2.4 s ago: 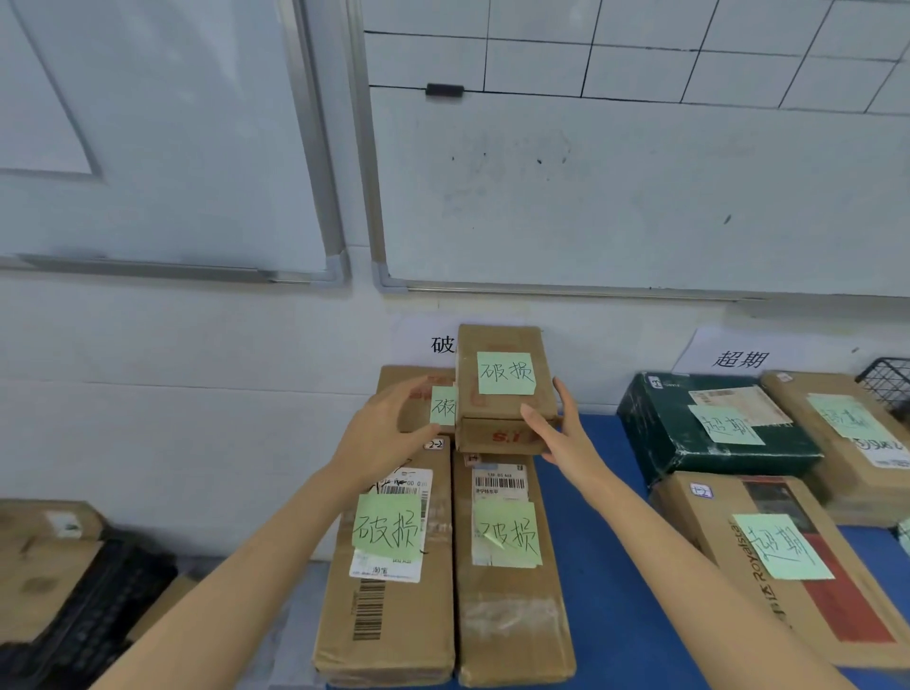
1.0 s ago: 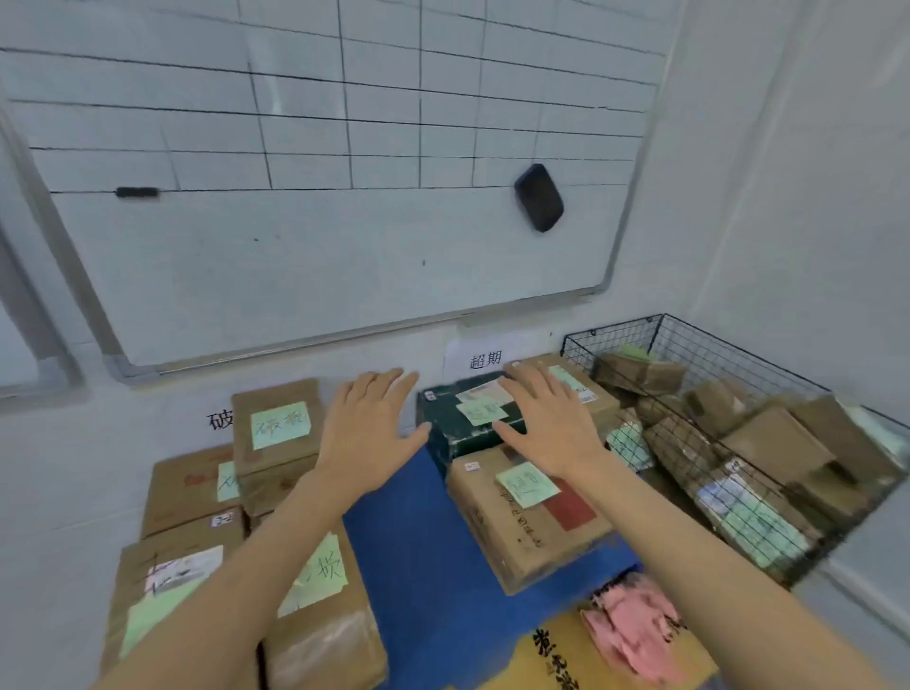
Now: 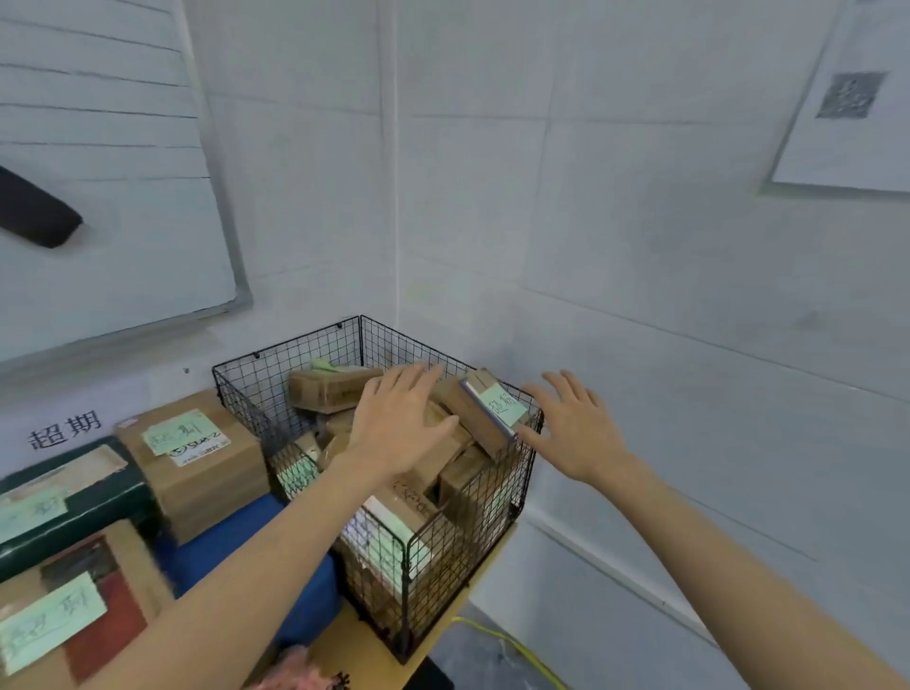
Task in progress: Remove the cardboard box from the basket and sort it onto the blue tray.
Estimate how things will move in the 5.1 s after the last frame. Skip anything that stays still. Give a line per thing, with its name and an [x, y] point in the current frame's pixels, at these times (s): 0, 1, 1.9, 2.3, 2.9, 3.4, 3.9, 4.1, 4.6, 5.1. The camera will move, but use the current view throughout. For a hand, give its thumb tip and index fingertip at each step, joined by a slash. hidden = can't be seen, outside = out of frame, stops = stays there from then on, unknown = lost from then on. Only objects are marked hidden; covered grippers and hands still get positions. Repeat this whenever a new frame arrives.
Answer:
small taped box with blue edges and green 超期 note: [495, 407] [494, 410] [481, 403] [482, 400] [465, 332] [443, 326] [354, 337] [262, 370] outside [69, 603]
left hand: [458, 407]/[439, 357] [484, 390]/[449, 370] [462, 393]/[436, 380] [463, 393]/[440, 381] [457, 337]/[427, 309] [456, 327]/[385, 288] [366, 366]/[306, 330] [291, 411]/[164, 365] outside [81, 669]/outside
right hand: [516, 419]/[525, 378] [484, 386]/[471, 357] [467, 382]/[454, 355] [469, 383]/[458, 356] [464, 315]/[471, 278] [461, 314]/[430, 263] [373, 340]/[346, 277] [297, 385]/[262, 288] [42, 606]/[29, 483] [137, 603]/[123, 520]

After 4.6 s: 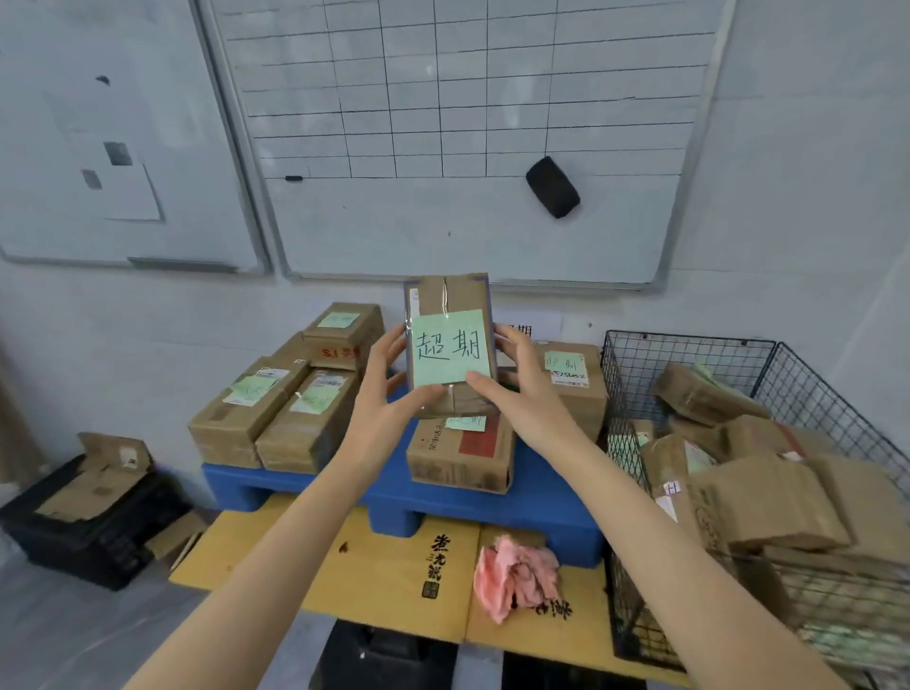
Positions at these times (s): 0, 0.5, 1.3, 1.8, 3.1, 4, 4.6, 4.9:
small taped box with blue edges and green 超期 note: [449, 344] [474, 396] [547, 446] [548, 460] [546, 447] stops
left hand: [444, 385]/[412, 324] [463, 425]/[443, 376] [485, 427]/[477, 396] [484, 433]/[481, 403] [511, 366]/[508, 328] [788, 457]/[779, 393] [816, 538]/[787, 446] [811, 507]/[768, 429]
right hand: [466, 375]/[487, 323] [493, 419]/[508, 375] [561, 458]/[575, 443] [560, 469]/[572, 458] [556, 367]/[578, 337] [839, 493]/[848, 436] [814, 536]/[787, 459] [806, 504]/[788, 446]

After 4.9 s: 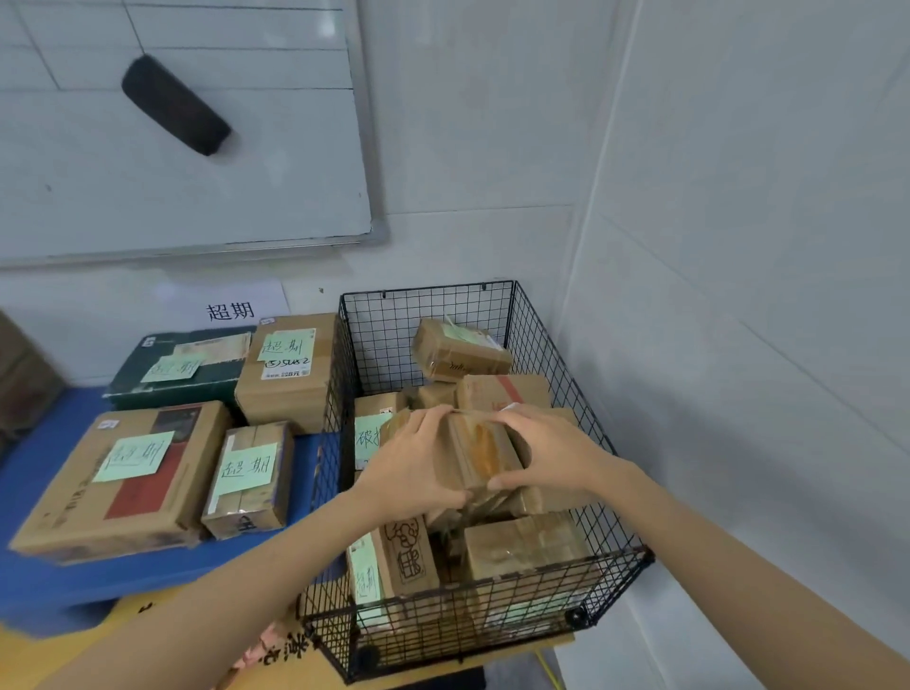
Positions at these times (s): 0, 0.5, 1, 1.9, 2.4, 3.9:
cardboard box marked 1786 with green 超期 note: [473, 458] [453, 402] [456, 307] [420, 266] [435, 269] [334, 314]
left hand: [480, 494]/[456, 405] [450, 395]/[419, 343] [433, 321]/[409, 266] [423, 293]/[358, 202] [419, 297]/[368, 213] [296, 388]/[234, 300]
right hand: [484, 485]/[482, 414] [478, 414]/[487, 337] [478, 291]/[518, 248] [459, 269]/[444, 206] [453, 278]/[474, 204] [348, 368]/[398, 258]

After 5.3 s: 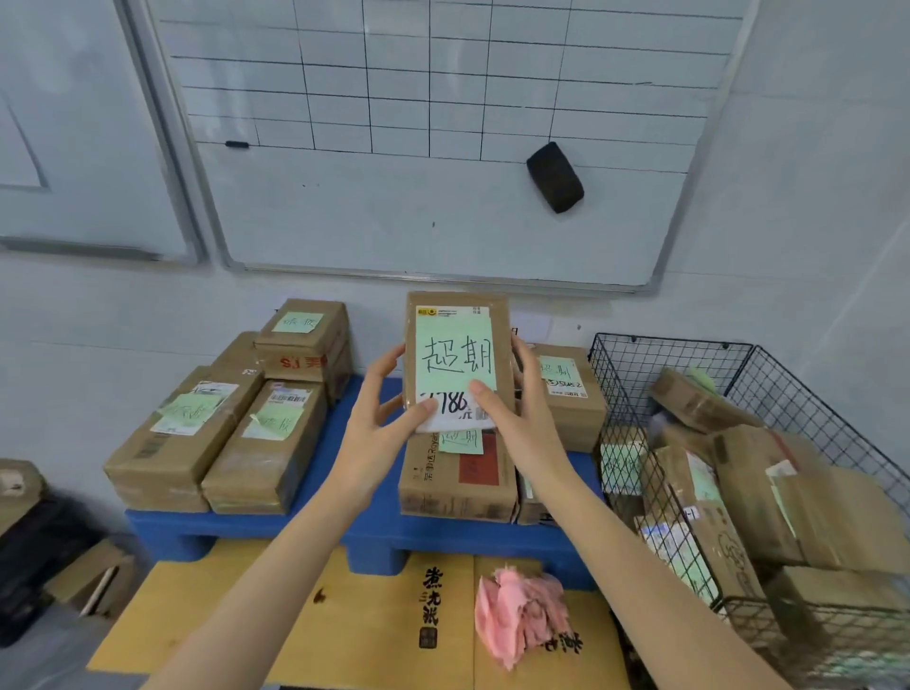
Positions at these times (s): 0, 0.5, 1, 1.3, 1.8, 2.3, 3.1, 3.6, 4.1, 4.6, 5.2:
cardboard box marked 1786 with green 超期 note: [458, 360] [462, 326] [474, 347] [473, 355] [466, 354] [451, 347] [444, 344] stops
left hand: [433, 399]/[409, 347] [449, 336]/[433, 303] [424, 349]/[413, 318] [420, 350]/[411, 320] [411, 352]/[403, 322] [402, 347]/[394, 326] [529, 340]/[529, 314] [751, 426]/[737, 385] [886, 495]/[862, 428] [874, 495]/[831, 444] [856, 508]/[815, 472]
right hand: [474, 388]/[504, 335] [479, 332]/[498, 302] [487, 339]/[503, 324] [482, 339]/[498, 328] [460, 351]/[474, 333] [443, 342]/[457, 327] [574, 347]/[596, 319] [830, 454]/[860, 420] outside [909, 512]/[899, 452] [871, 491]/[853, 442]

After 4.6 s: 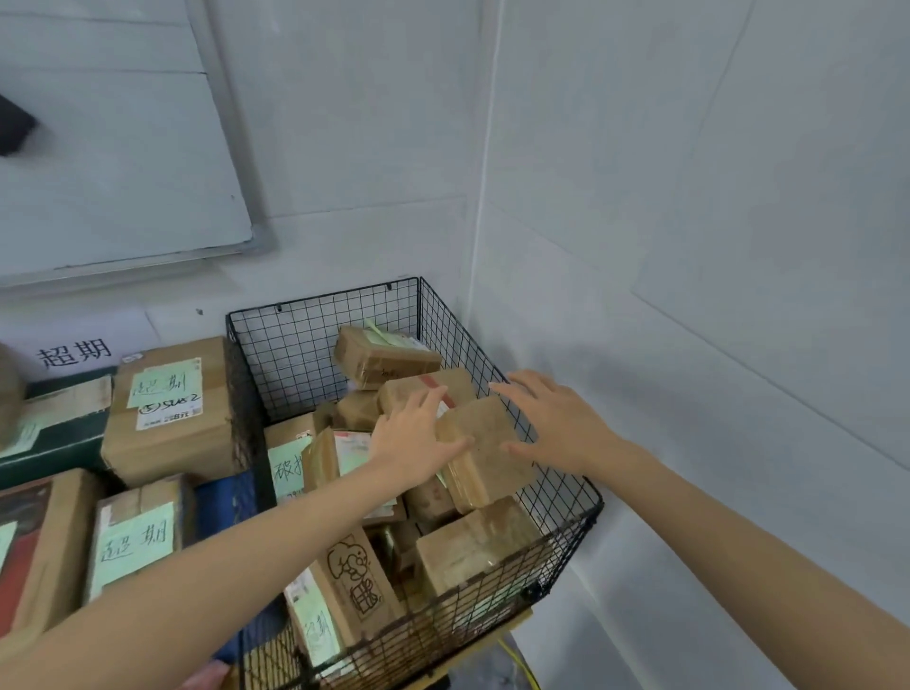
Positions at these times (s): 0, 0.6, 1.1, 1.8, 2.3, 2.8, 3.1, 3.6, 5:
small cardboard box with white label, scribbled number and green 超期 note: [483, 451] [481, 456] [467, 464] [422, 302] [408, 222] [400, 170] [399, 160] [382, 179] [379, 231]
left hand: [475, 432]/[448, 383] [475, 443]/[449, 413] [453, 455]/[434, 419] [409, 307]/[379, 258] [401, 258]/[344, 186] [400, 225]/[340, 152] [400, 223]/[351, 167] [372, 219]/[287, 128] [379, 292]/[317, 242]
right hand: [500, 440]/[490, 376] [484, 420]/[471, 372] [465, 431]/[452, 400] [437, 298]/[442, 247] [436, 246]/[461, 176] [422, 238]/[451, 156] [418, 236]/[450, 165] [426, 230]/[446, 161] [405, 210]/[406, 141]

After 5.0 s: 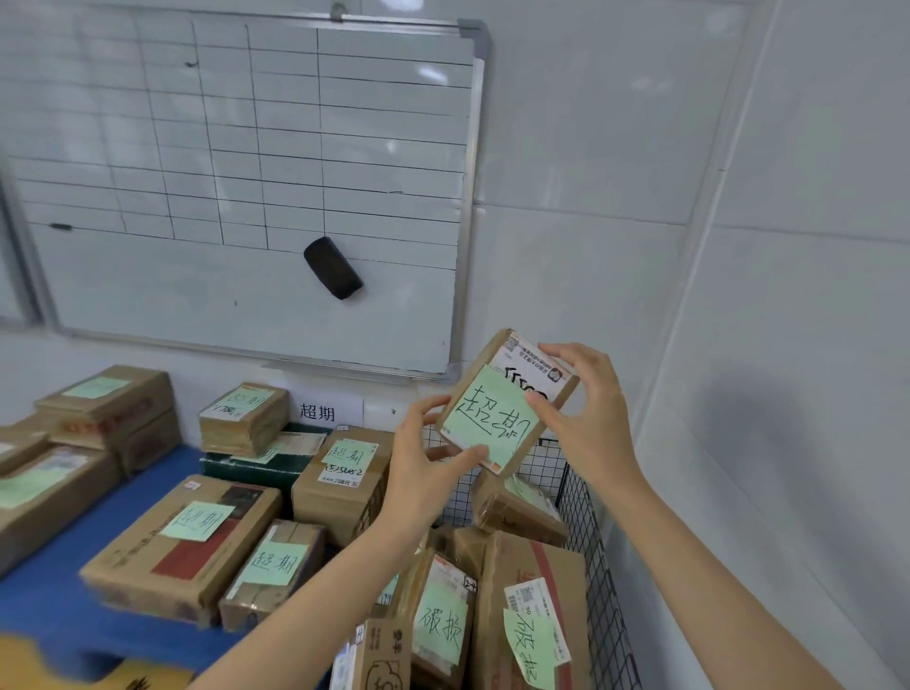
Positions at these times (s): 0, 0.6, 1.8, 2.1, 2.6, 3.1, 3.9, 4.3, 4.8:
small cardboard box with white label, scribbled number and green 超期 note: [508, 403] [393, 428] [14, 452] [114, 419] [218, 396] [292, 426] stops
left hand: [486, 450]/[454, 399] [384, 503]/[344, 449] outside [33, 461]/[40, 412] [157, 407]/[172, 374] [179, 420]/[204, 394] [184, 420]/[206, 393] [160, 413]/[178, 381] [197, 441]/[236, 400]
right hand: [528, 394]/[541, 348] [407, 461]/[457, 387] outside/[46, 415] [91, 438]/[143, 394] [220, 401]/[247, 380] [284, 422]/[309, 411] [271, 435]/[299, 415] [259, 406]/[284, 398] [288, 455]/[331, 415]

